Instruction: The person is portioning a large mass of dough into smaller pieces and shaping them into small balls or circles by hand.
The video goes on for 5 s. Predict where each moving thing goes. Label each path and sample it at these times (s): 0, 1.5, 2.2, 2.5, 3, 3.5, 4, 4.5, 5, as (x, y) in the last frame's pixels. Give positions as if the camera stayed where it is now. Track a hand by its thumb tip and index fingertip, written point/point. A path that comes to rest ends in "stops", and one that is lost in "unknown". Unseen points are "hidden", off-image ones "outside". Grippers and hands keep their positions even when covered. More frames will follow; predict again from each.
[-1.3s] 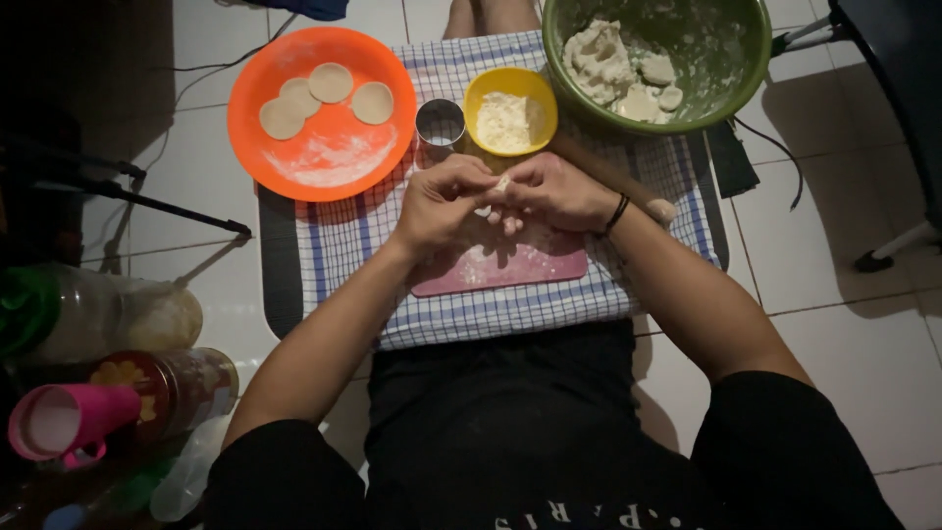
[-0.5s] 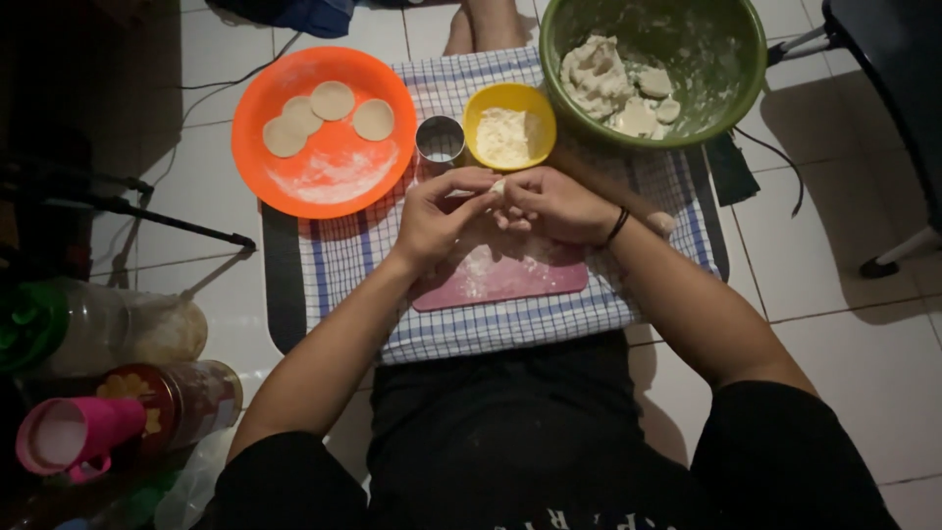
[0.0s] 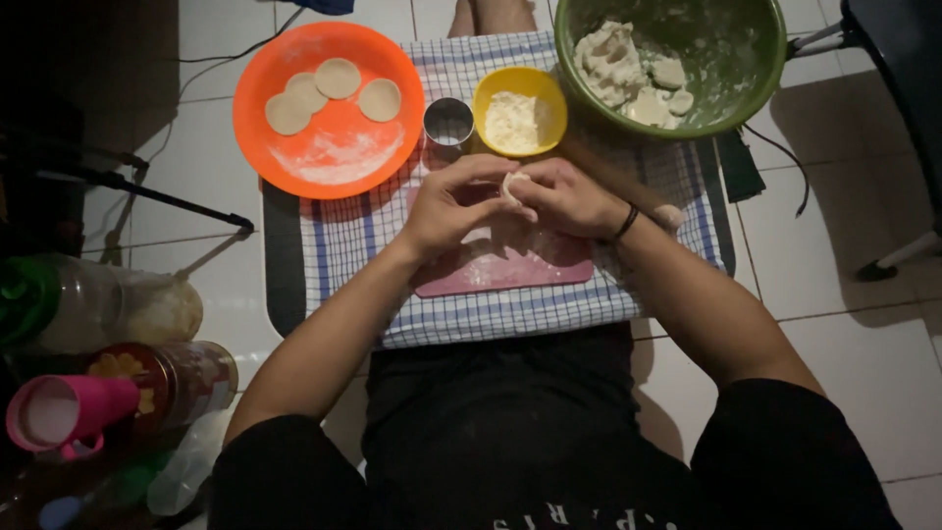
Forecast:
left hand: (518, 205)/(515, 166) (512, 205)/(507, 176) (494, 173)/(502, 157) (501, 181)/(502, 165) (505, 173)/(505, 155) (506, 185)/(505, 161) (510, 203)/(512, 182) stops
right hand: (504, 188)/(523, 216) (503, 179)/(526, 216) (518, 184)/(496, 179) (509, 175)/(503, 194) (505, 168)/(513, 194) (506, 183)/(512, 208) (501, 194)/(502, 207) (499, 193)/(512, 210) (527, 164)/(523, 190)

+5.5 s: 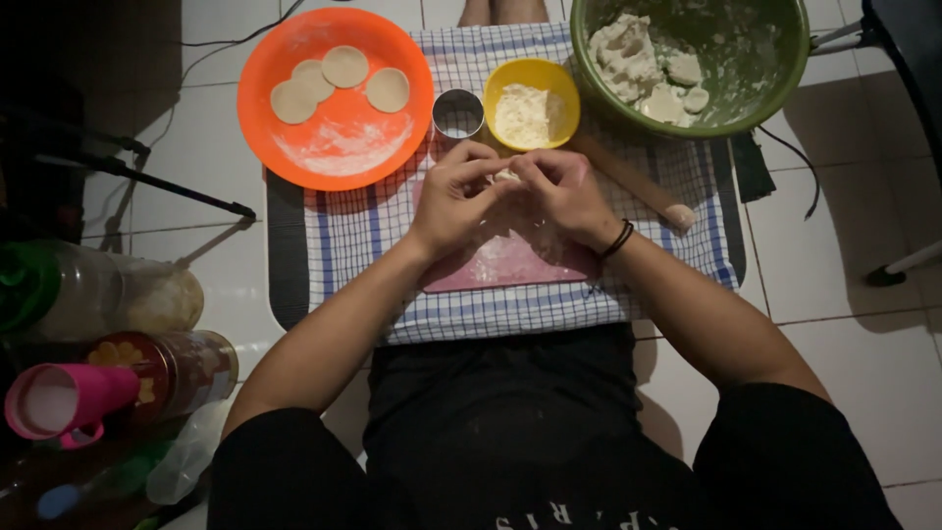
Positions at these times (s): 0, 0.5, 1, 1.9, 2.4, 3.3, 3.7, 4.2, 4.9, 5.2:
small piece of white dough: (506, 175) (508, 166) (511, 181) (507, 190) (512, 199) (508, 190) (514, 205) (514, 190) (503, 173) (511, 190)
left hand: (520, 190)/(517, 168) (512, 172)/(516, 156) (518, 199)/(517, 167) (514, 195)/(503, 183) (515, 223)/(511, 210) (500, 202)/(501, 191) (513, 222)/(503, 210) (508, 210)/(504, 195) (509, 190)/(502, 175) (502, 205)/(503, 187)
right hand: (516, 161)/(509, 178) (528, 152)/(509, 173) (523, 167)/(507, 183) (514, 187)/(518, 189) (527, 123)/(527, 108) (535, 112)/(536, 107) (532, 191)/(528, 195) (526, 196)/(522, 207) (527, 207)/(523, 212) (523, 201)/(526, 208)

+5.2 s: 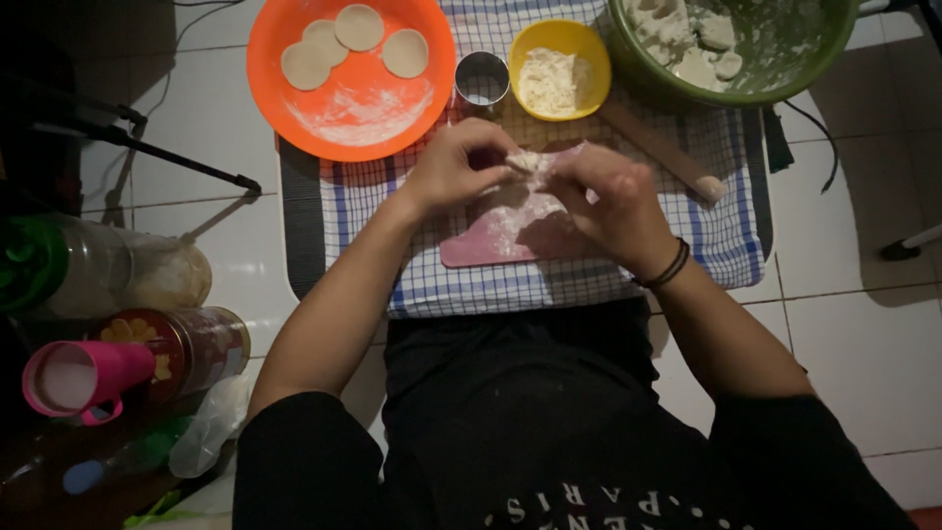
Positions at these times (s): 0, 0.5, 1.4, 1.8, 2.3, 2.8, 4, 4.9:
small piece of white dough: (525, 162) (524, 171) (537, 150) (536, 145) (536, 145) (537, 149) (543, 148) (525, 147)
left hand: (514, 178)/(516, 159) (518, 184)/(521, 175) (531, 166)/(532, 124) (535, 161)/(534, 130) (532, 152)/(533, 126) (536, 158)/(541, 130) (536, 159)/(535, 121) (517, 154)/(528, 142)
right hand: (540, 174)/(543, 181) (529, 169)/(528, 177) (550, 153)/(567, 121) (525, 159)/(538, 147) (545, 156)/(551, 116) (542, 159)/(534, 151) (538, 156)/(550, 130) (544, 111)/(539, 78)

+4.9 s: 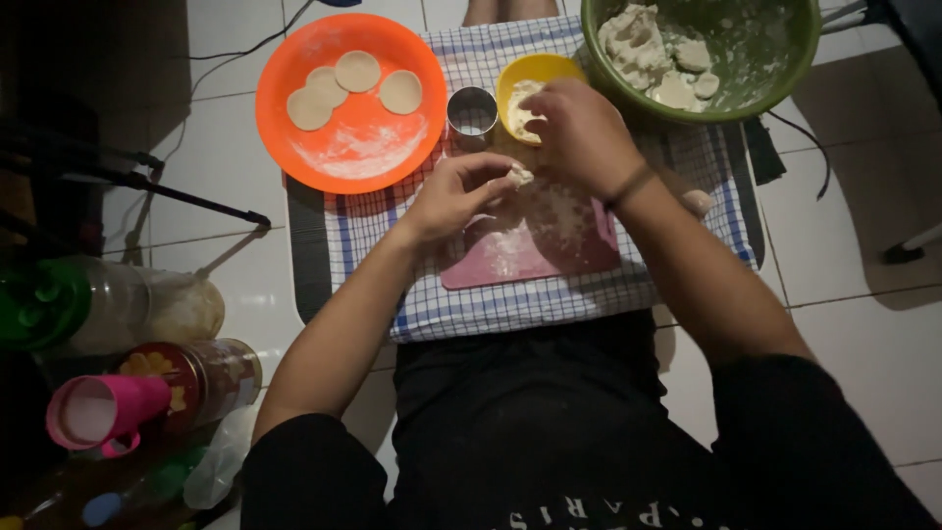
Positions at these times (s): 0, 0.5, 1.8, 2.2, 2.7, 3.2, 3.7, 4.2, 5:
small piece of white dough: (520, 175) (518, 174) (510, 182) (546, 156) (535, 164) (529, 171) (530, 171) (531, 172) (529, 180)
left hand: (512, 182)/(522, 170) (511, 180)/(529, 163) (518, 183)/(515, 172) (520, 180)/(521, 151) stops
right hand: (536, 140)/(530, 111) (543, 141)/(541, 111) (526, 208)/(494, 171) (547, 161)/(543, 143) (538, 170)/(534, 158) (534, 175)/(534, 162) (533, 175)/(533, 162) (533, 177)/(532, 162) (530, 189)/(522, 175)

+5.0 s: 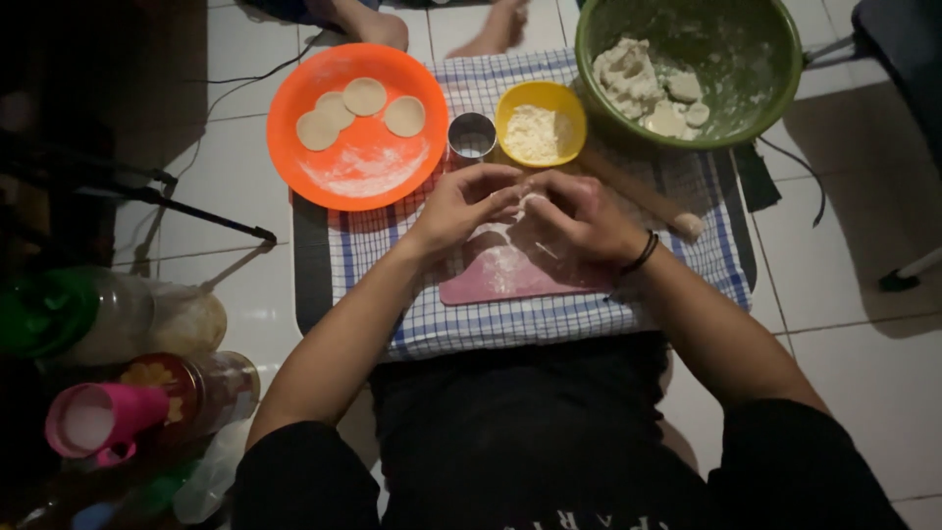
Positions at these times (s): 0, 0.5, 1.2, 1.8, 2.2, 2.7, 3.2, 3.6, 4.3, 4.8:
small piece of white dough: (530, 200) (539, 198) (541, 205) (536, 212) (538, 202) (534, 213) (572, 217) (592, 204) (537, 217) (532, 199)
right hand: (530, 208)/(523, 195) (533, 208)/(520, 200) (525, 224)/(520, 212) (525, 231)/(517, 215) (530, 217)/(519, 210) (527, 227)/(519, 221) (569, 232)/(561, 226) (592, 221)/(582, 216) (533, 237)/(524, 225) (537, 201)/(522, 203)

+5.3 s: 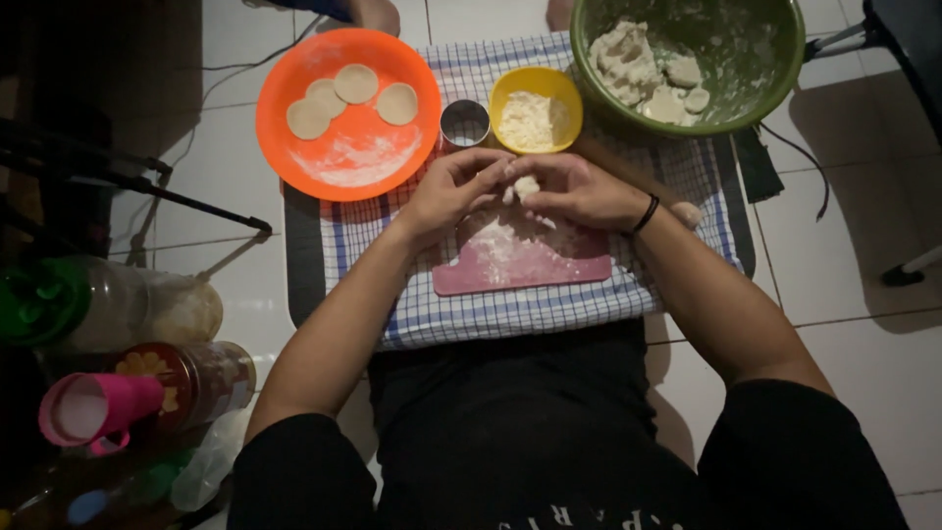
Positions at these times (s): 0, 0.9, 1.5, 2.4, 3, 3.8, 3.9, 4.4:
right hand: (527, 209)/(504, 183) (524, 175)/(518, 194) (524, 182)/(515, 196) (523, 175)/(508, 169) (527, 192)/(501, 170) (530, 174)/(506, 162) (533, 169)/(503, 159) (523, 189)/(510, 190)

